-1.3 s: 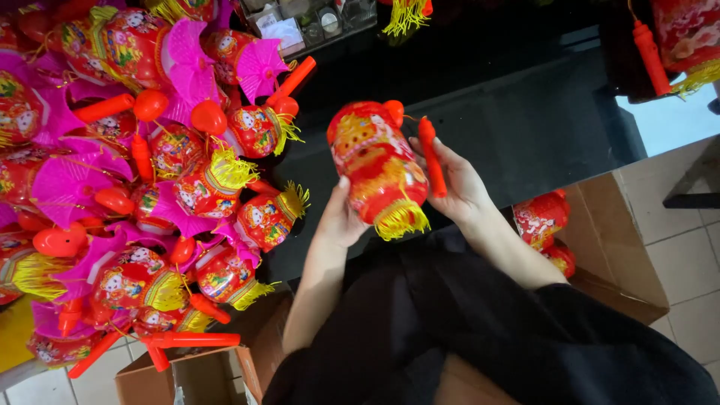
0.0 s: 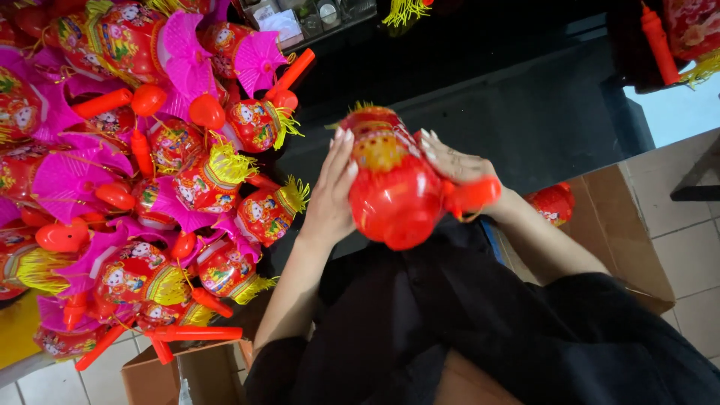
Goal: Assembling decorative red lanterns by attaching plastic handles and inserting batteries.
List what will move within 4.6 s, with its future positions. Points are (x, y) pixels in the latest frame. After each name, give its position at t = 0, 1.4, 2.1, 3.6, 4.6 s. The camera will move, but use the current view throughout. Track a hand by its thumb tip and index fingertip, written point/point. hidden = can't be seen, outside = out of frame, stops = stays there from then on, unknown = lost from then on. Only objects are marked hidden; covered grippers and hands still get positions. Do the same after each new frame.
red cylindrical lantern with yellow tassel: (388, 180) (377, 123) (370, 122) (373, 130) (360, 121)
red plastic handle tube: (475, 195) (420, 113) (414, 117) (425, 113) (418, 115)
left hand: (387, 195)/(357, 161) (348, 132)/(353, 116) (359, 153)/(333, 111) (352, 152)/(333, 107) (356, 151)/(325, 110)
right hand: (429, 205)/(420, 160) (423, 104)/(408, 104) (412, 121)/(400, 102) (425, 121)/(416, 87) (420, 122)/(405, 93)

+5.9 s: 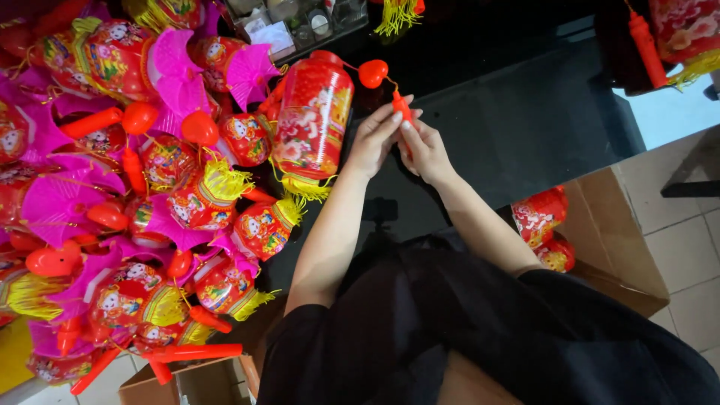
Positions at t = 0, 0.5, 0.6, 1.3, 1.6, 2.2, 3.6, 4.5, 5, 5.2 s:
red plastic handle tube: (405, 116) (406, 123) (408, 126) (410, 126) (406, 125) (407, 125) (409, 123) (384, 159) (394, 104) (441, 68)
left hand: (400, 116)/(407, 98) (381, 108)/(384, 97) (383, 110)/(385, 99) (382, 108)/(384, 101) (376, 105)/(379, 100) (377, 106)/(379, 100) (381, 107)/(382, 99) (361, 98)/(377, 95) (378, 104)/(403, 98) (378, 104)/(395, 103)
right hand: (406, 123)/(396, 140) (435, 128)/(427, 139) (428, 132)/(430, 156) (431, 137)/(432, 146) (418, 142)/(430, 135) (421, 139)/(427, 132) (424, 132)/(425, 141) (389, 177)/(388, 169) (397, 75)/(400, 72) (483, 40)/(468, 33)

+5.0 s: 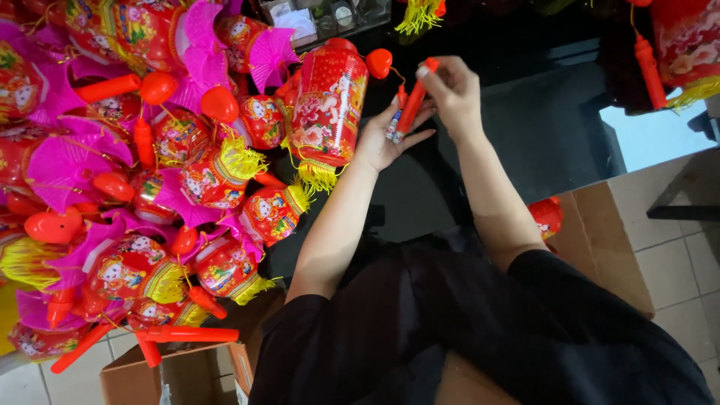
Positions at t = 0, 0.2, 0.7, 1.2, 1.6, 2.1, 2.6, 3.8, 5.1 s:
red plastic handle tube: (415, 98) (465, 67) (407, 123) (402, 114) (425, 78) (444, 70) (451, 125) (416, 117) (418, 120)
pair of blue and white batteries: (395, 127) (398, 124) (398, 116) (408, 99) (416, 84) (427, 65) (430, 71) stops
left hand: (397, 98)/(420, 95) (397, 98)/(414, 98) (396, 96)/(411, 92) (388, 95)/(404, 92) (387, 92)/(402, 90) (390, 96)/(396, 86) (389, 91)/(405, 87) (387, 92)/(390, 88) (397, 95)/(398, 87)
right hand: (422, 69)/(424, 67) (509, 42)/(494, 35) (394, 133)/(405, 104) (399, 128)/(405, 102) (420, 89)/(431, 66) (428, 65)/(438, 49) (464, 114)/(456, 112) (416, 125)/(425, 115) (415, 130)/(427, 121)

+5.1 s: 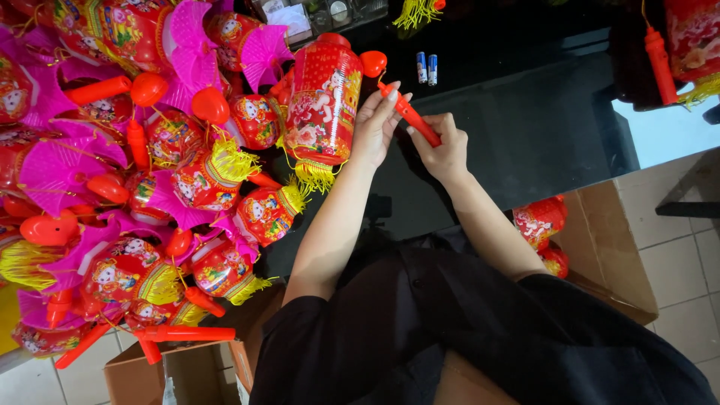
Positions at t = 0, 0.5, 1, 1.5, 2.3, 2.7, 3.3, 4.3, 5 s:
left hand: (393, 94)/(394, 85) (391, 95)/(395, 81) (394, 94)/(393, 79) (393, 96)/(395, 77) (391, 94)/(388, 75) (396, 94)/(394, 79) (404, 99)/(397, 83) stops

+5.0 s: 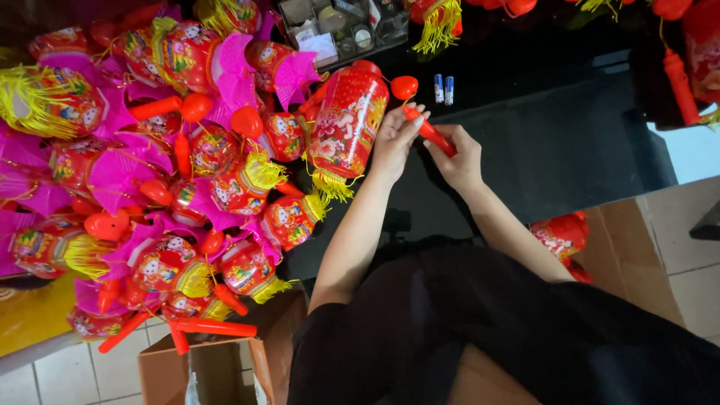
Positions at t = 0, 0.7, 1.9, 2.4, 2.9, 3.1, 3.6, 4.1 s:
red cylindrical lantern with yellow tassel: (348, 121) (348, 121) (348, 121) (348, 121) (348, 121) (367, 116) (432, 141) (611, 226)
red plastic handle tube: (433, 135) (431, 140) (433, 133) (436, 134) (445, 126) (444, 128) (471, 148) hidden
left hand: (420, 121)/(413, 103) (421, 121)/(415, 106) (429, 124)/(423, 105) (435, 130)/(428, 108) (422, 139)/(406, 115) (383, 176)/(350, 102) (425, 178)/(395, 126) (567, 234)/(570, 180)
right hand: (427, 141)/(435, 129) (422, 144)/(431, 135) (427, 142)/(434, 129) (435, 142)/(434, 137) (445, 135)/(443, 130) (445, 135)/(442, 132) (466, 156)/(456, 134) (609, 257)/(614, 215)

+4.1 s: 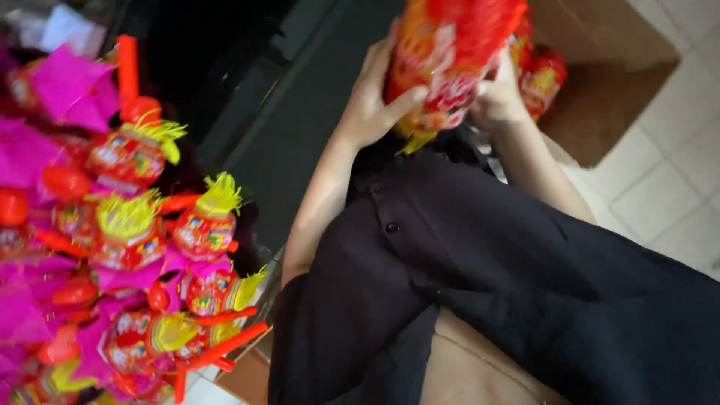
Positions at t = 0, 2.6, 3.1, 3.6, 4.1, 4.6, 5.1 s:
red cylindrical lantern with yellow tassel: (450, 56) (399, 97) stops
red cylindrical lantern with yellow tassel: hidden hidden outside (259, 59) (177, 76) (159, 69) (150, 104)
left hand: (422, 91)/(393, 25) (258, 85)/(223, 69) (269, 88)/(183, 75) (175, 101)/(151, 93) (185, 109)/(182, 95) (201, 115)/(181, 115) (181, 140)/(165, 103)

